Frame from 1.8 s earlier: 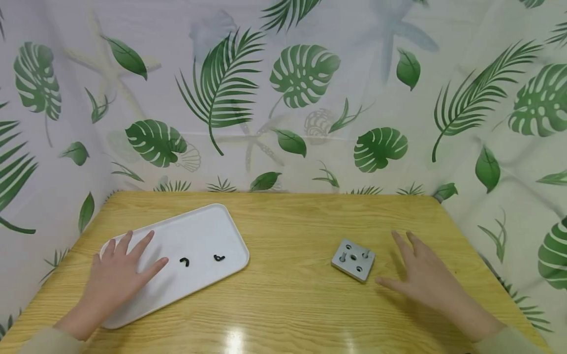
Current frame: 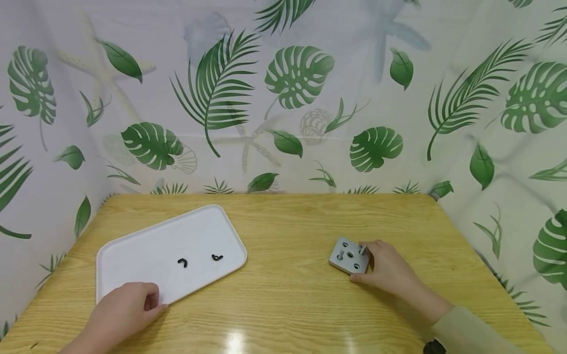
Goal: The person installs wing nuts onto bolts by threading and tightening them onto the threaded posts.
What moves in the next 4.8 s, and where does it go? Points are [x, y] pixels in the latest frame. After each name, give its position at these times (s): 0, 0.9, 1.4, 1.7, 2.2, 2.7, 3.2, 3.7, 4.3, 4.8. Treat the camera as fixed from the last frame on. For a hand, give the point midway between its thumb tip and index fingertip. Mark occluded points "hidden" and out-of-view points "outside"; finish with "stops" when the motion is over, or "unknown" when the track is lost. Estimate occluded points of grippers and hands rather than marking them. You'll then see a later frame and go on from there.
square metal plate with bolts: [350, 257] [350, 257] [341, 258] [327, 260] [315, 266] [309, 270] [301, 272] [296, 273] [284, 276] [283, 275]
black wing nut: [217, 258] [216, 242] [217, 234] [218, 231] [218, 229] [218, 227] stops
left hand: [182, 298] [199, 284] [213, 276] [219, 272] [226, 269] [231, 270] [237, 266] [241, 265] [242, 264] [242, 261]
right hand: [356, 255] [357, 256] [351, 257] [338, 259] [328, 261] [322, 263] [318, 265] [314, 267] [304, 269] [303, 268]

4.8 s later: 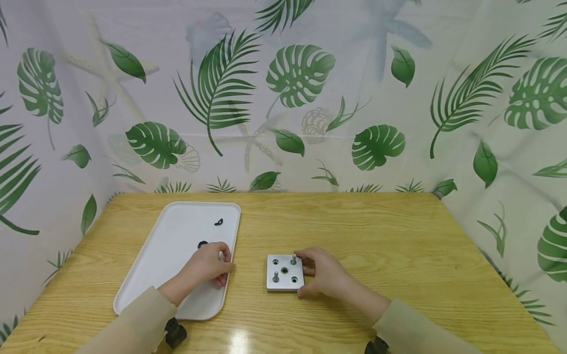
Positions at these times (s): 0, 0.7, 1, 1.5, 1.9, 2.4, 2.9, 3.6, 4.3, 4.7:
left hand: [244, 259] [244, 257] [244, 257] [231, 244] [223, 227] [223, 220] [227, 218] stops

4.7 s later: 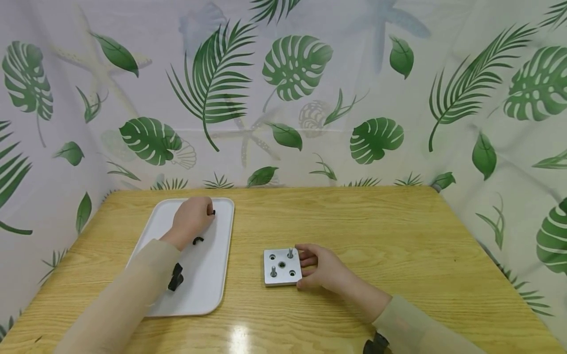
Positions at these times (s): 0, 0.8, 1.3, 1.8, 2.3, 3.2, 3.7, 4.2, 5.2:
black wing nut: [214, 212] [216, 209] [238, 212] [265, 223] [281, 235] [289, 245] [290, 248] stops
left hand: [227, 213] [235, 211] [253, 211] [279, 224] [294, 235] [301, 245] stops

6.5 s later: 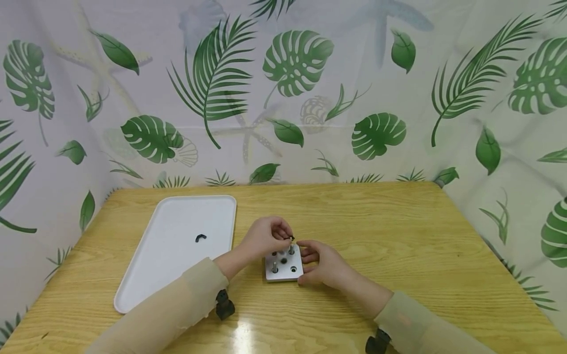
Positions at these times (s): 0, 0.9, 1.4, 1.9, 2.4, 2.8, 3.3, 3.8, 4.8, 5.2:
left hand: [299, 234] [302, 240] [302, 238] [303, 240] [304, 240] [303, 240] [286, 232] [272, 235] [277, 255] [280, 255]

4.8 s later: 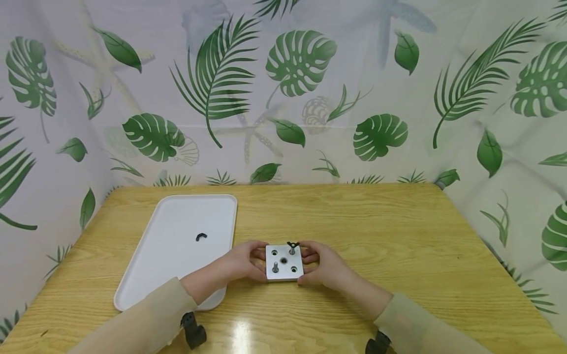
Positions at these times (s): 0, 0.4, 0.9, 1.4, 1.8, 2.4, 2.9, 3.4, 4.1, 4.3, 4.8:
right hand: [306, 256] [306, 257] [306, 248] [299, 236] [296, 236] [296, 241] [299, 243] [296, 243] [298, 240] [299, 242] [299, 232]

